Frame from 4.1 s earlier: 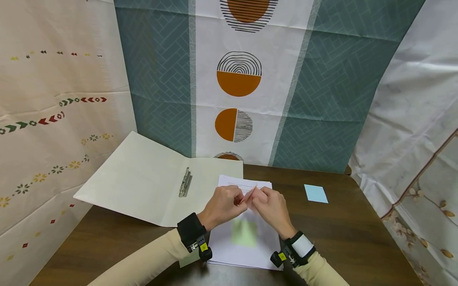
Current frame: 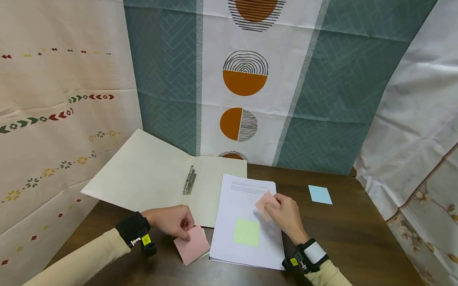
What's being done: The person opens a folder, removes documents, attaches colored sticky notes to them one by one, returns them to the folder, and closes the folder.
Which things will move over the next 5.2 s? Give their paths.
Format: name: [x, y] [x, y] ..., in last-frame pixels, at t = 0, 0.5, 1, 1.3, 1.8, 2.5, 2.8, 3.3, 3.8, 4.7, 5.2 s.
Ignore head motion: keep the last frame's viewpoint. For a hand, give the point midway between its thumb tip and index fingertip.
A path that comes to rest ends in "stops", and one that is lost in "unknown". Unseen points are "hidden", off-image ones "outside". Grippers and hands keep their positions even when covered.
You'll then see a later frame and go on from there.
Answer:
pink sticky note pad: [192, 245] [188, 254] stops
single pink sticky note: [266, 204] [265, 205] [267, 203] [267, 199] [268, 194] [257, 198] [255, 201] [253, 205] [248, 209] [249, 210] [254, 201]
left hand: [185, 239] [179, 246] [188, 239] [196, 235] [205, 229] [239, 209] [248, 204] [243, 200] [233, 201] [236, 201] [241, 195]
right hand: [267, 205] [266, 206] [268, 204] [269, 204] [271, 203] [261, 207] [257, 207] [254, 212] [258, 201] [257, 201] [260, 196]

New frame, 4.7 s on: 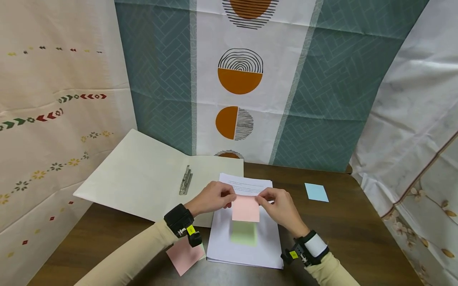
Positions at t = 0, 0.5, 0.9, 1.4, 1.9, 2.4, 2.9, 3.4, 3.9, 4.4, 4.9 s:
single pink sticky note: [245, 209] [251, 200] [249, 200] [248, 207] [247, 210] [248, 208] [242, 211] [247, 210] stops
right hand: [253, 200] [257, 195] [257, 196] [255, 202] [255, 204] [257, 203] [241, 208] [252, 210] [248, 209] [254, 211] [255, 205]

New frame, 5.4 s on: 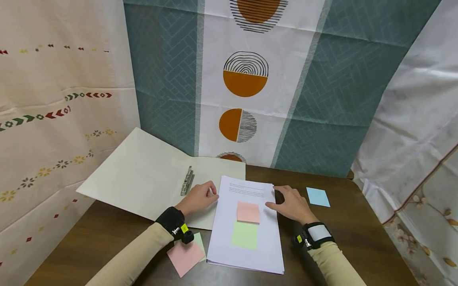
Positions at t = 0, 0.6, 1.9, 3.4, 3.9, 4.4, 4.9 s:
single pink sticky note: [248, 212] [248, 212] [248, 213] [313, 243] stops
printed sheet with green sticky note: [245, 222] [245, 222] [246, 223] [314, 251] stops
right hand: [268, 196] [265, 196] [266, 195] [332, 226] [335, 224] [331, 220] [320, 196]

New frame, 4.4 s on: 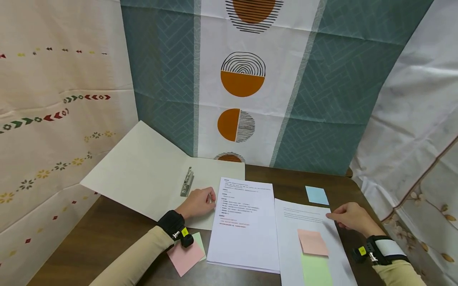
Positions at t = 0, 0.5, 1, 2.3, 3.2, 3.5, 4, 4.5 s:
blue sticky note pad: [317, 195] [317, 195] [316, 196] [312, 194] [320, 175] [322, 175] [322, 175] [316, 184]
right hand: [329, 217] [319, 194] [312, 187] [311, 192] [321, 172] [322, 171] [324, 174] [317, 180]

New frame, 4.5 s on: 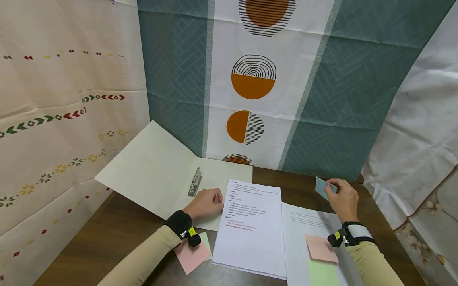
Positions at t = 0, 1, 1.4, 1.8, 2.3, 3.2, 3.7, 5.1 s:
blue sticky note pad: [325, 188] [305, 186] [287, 194] [264, 201] [253, 202] [249, 187] [254, 191] [251, 192]
left hand: [219, 204] [220, 201] [230, 202] [246, 197] [247, 196] [241, 193] [244, 203] [245, 195]
right hand: [327, 185] [310, 182] [291, 189] [267, 195] [257, 193] [254, 193] [249, 191] [257, 196]

